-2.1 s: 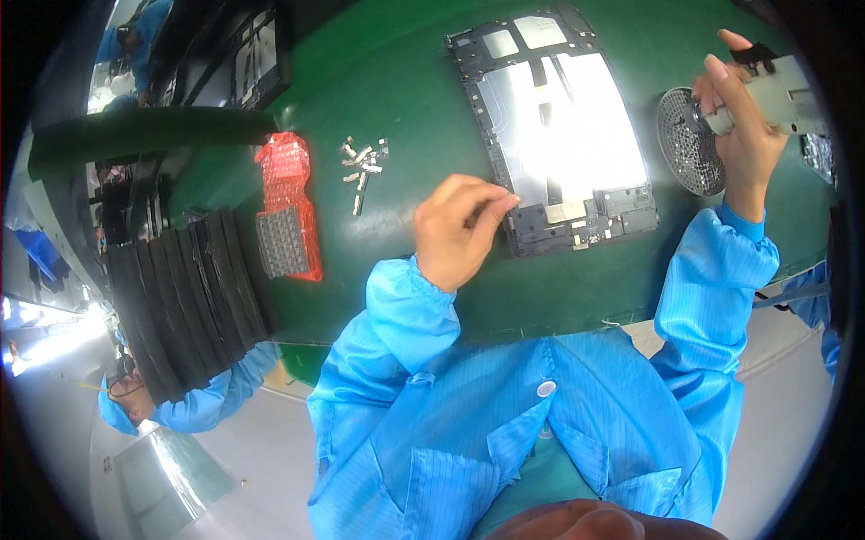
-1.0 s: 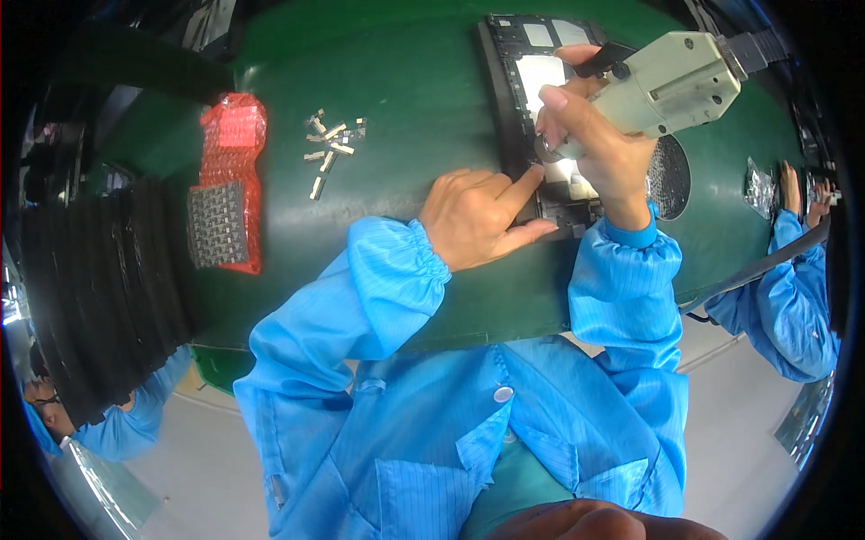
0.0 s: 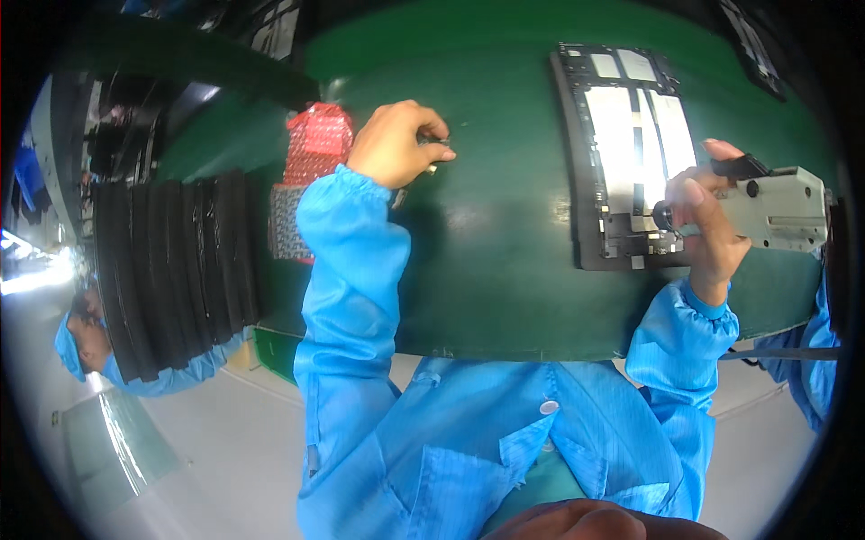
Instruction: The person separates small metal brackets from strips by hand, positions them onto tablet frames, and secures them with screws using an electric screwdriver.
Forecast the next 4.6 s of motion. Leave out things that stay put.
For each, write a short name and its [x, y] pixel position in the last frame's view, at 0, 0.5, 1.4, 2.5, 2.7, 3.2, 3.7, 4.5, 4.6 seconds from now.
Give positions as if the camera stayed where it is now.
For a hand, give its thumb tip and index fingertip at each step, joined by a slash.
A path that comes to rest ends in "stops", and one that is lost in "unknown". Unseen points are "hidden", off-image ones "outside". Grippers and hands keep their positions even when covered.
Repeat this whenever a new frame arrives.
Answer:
pale green electric screwdriver: [770, 209] [803, 207] [779, 178] [742, 197] [730, 192] [722, 207] [708, 216] [797, 218] [793, 211]
small metal bracket strip piece: [441, 140] [512, 179] [582, 252] [512, 181] [517, 168] hidden hidden hidden hidden
left hand: [442, 148]/[437, 129] [507, 183]/[504, 176] [590, 251]/[591, 252] [528, 179]/[532, 153] [530, 174]/[534, 146] [522, 168]/[533, 158] [514, 167]/[533, 159] [549, 206]/[565, 187] [598, 276]/[614, 251]
right hand: [690, 183]/[703, 135] [758, 174]/[766, 152] [727, 153]/[737, 140] [633, 199]/[647, 134] [616, 199]/[628, 137] [604, 209]/[624, 146] [604, 211]/[626, 149] [726, 183]/[734, 121] [729, 181]/[737, 123]

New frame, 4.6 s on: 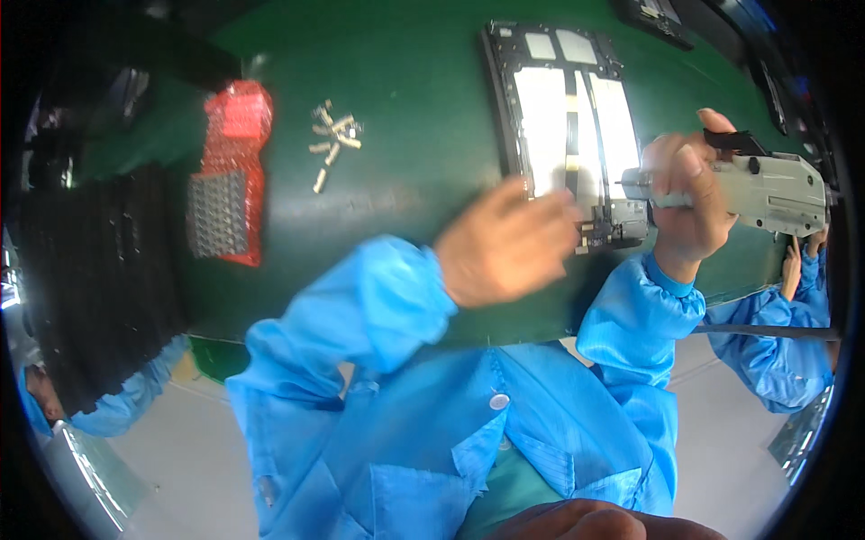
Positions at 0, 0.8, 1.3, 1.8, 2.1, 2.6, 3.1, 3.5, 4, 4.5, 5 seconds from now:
pale green electric screwdriver: [764, 193] [586, 181] [552, 176] [617, 107] [718, 132] [762, 175] [754, 166] [752, 166] [764, 189] [748, 190] [745, 178]
black and silver tablet frame: [568, 135] outside outside outside outside stops
black and silver tablet frame: [657, 18] [657, 18] [656, 8] [659, 26] [597, 81] [563, 185] [560, 164] [585, 137] stops
left hand: [543, 256]/[562, 229] outside [588, 9]/outside [555, 11]/outside [506, 156]/[547, 126] [488, 154]/[486, 79] [502, 82]/[500, 24] [490, 76]/[494, 54] [471, 214]/[475, 201] [496, 213]/[494, 204] [493, 237]/[492, 207]
right hand: [694, 158]/[704, 103] [559, 204]/[569, 162] [553, 229]/[555, 182] [605, 164]/[615, 134] [694, 173]/[700, 153] [715, 147]/[725, 120] [695, 138]/[708, 118] [690, 138]/[704, 121] [711, 157]/[720, 126] [710, 159]/[707, 147] [707, 155]/[712, 125]

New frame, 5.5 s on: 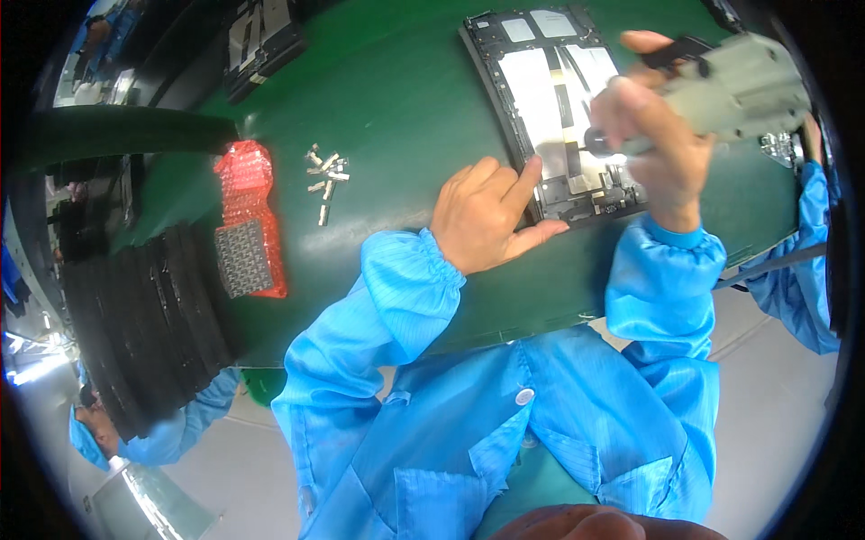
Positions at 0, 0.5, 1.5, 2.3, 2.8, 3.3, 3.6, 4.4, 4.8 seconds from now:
pale green electric screwdriver: [730, 92] [636, 49] [657, 78] [756, 82] [723, 61] [733, 71] [762, 95] [657, 100] [659, 138]
small metal bracket: hidden hidden [395, 147] [405, 134] [571, 188] hidden hidden hidden hidden
left hand: [548, 230]/[533, 167] [551, 227]/[537, 162] [398, 167]/[393, 139] [404, 141]/[397, 132] [559, 185]/[570, 180] [484, 173]/[487, 159] [455, 143]/[452, 127] [460, 136]/[459, 107] [447, 132]/[455, 122]
right hand: [626, 89]/[613, 77] [514, 89]/[518, 45] [541, 99]/[543, 46] [694, 68]/[701, 51] [662, 56]/[667, 41] [666, 61]/[675, 39] [681, 71]/[682, 37] [530, 144]/[533, 84] [527, 169]/[529, 110]

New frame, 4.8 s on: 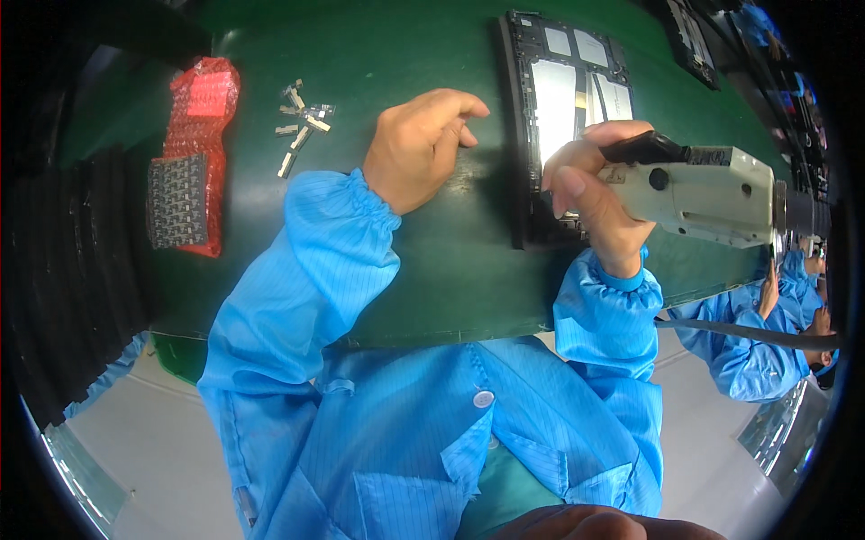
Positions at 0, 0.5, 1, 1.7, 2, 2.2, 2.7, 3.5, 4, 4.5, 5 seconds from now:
pale green electric screwdriver: [700, 196] [748, 191] [729, 188] [644, 143] [605, 172] [572, 157] [616, 149] [683, 148] [728, 157] [755, 198] [737, 162]
black and silver tablet frame: [574, 124] [574, 124] [581, 124] outside outside stops
black and silver tablet frame: [689, 43] [689, 43] [689, 43] [689, 43] [689, 43] [689, 43] [670, 18] [579, 74] [543, 141] [553, 143] [550, 143]
left hand: [463, 108]/[475, 100] [445, 111]/[478, 94] [546, 263]/[573, 220] outside [511, 6]/outside [600, 44]/[602, 14] [626, 24]/outside [469, 140]/[522, 101] [497, 261]/[525, 233] [503, 194]/[533, 146] [494, 88]/[513, 48]
right hand: [563, 175]/[588, 121] [655, 158]/[675, 103] [655, 151]/[675, 121] [609, 158]/[625, 113] [585, 180]/[597, 153] [567, 197]/[577, 157] [602, 192]/[615, 150] [650, 174]/[674, 131] [673, 135]/[685, 112] [694, 164]/[707, 134] [679, 134]/[691, 112]

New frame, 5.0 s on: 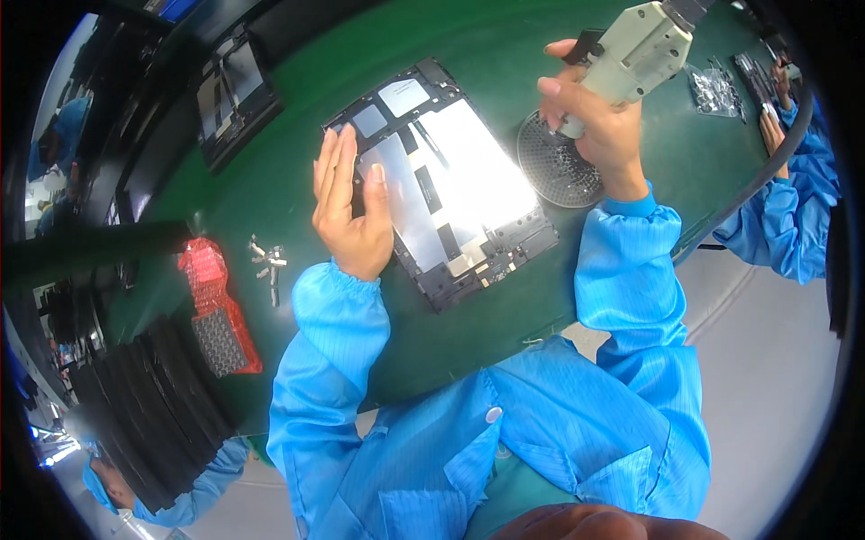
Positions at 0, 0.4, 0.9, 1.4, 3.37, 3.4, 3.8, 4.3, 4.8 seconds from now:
pale green electric screwdriver: [635, 57] [660, 64] [672, 89] [669, 87] [655, 101] [658, 100] [557, 82] [441, 75] [438, 104]
black and silver tablet frame: [441, 184] [433, 168] stops
left hand: [369, 172]/[356, 133] [485, 179]/[480, 160] [539, 177]/[542, 164] [537, 176]/[540, 165] [433, 286]/[414, 262] [440, 296]/[417, 265] [456, 275]/[428, 219] stops
right hand: [549, 84]/[552, 48] [561, 87]/[563, 47] [569, 108]/[566, 58] [564, 106]/[562, 54] [577, 119]/[562, 93] [578, 118]/[563, 77] [425, 155]/[420, 100] [357, 168]/[350, 126] [358, 188]/[348, 147]

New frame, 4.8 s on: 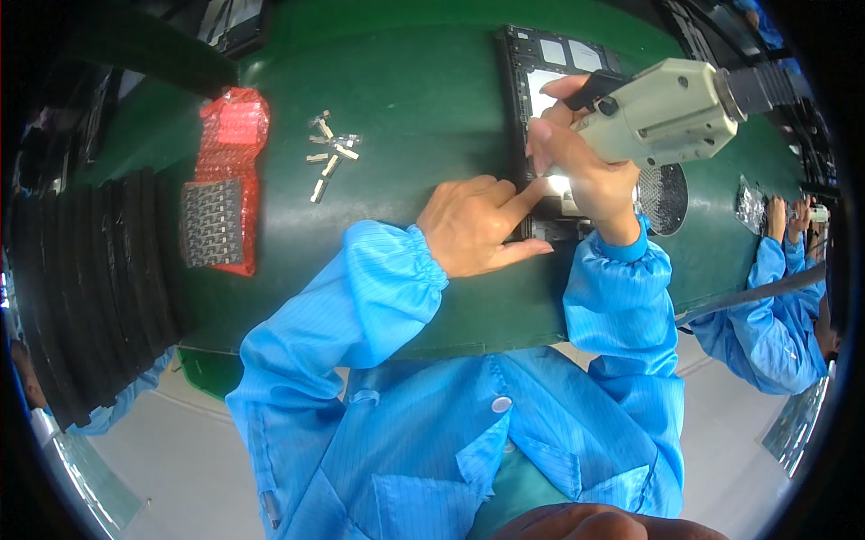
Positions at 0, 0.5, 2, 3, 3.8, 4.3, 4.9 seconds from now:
pale green electric screwdriver: [658, 115] [733, 170] [743, 167] [681, 133] [741, 188] [745, 194] [676, 162]
black and silver tablet frame: [565, 132] [565, 132] [565, 132] [565, 132] [565, 132] [565, 132] outside
short metal bracket strip: hidden [357, 125] [460, 132] hidden hidden [431, 133] [489, 135]
left hand: [538, 248]/[539, 186] [371, 137]/[370, 117] [437, 137]/[443, 125] [475, 160]/[480, 148] [478, 147]/[482, 130] [507, 194]/[543, 178] [473, 14]/outside
right hand: [535, 123]/[544, 84] [654, 144]/[659, 94] [687, 138]/[698, 118] [559, 140]/[568, 95] [651, 157]/[665, 105] [670, 166]/[686, 128] [626, 171]/[641, 128]

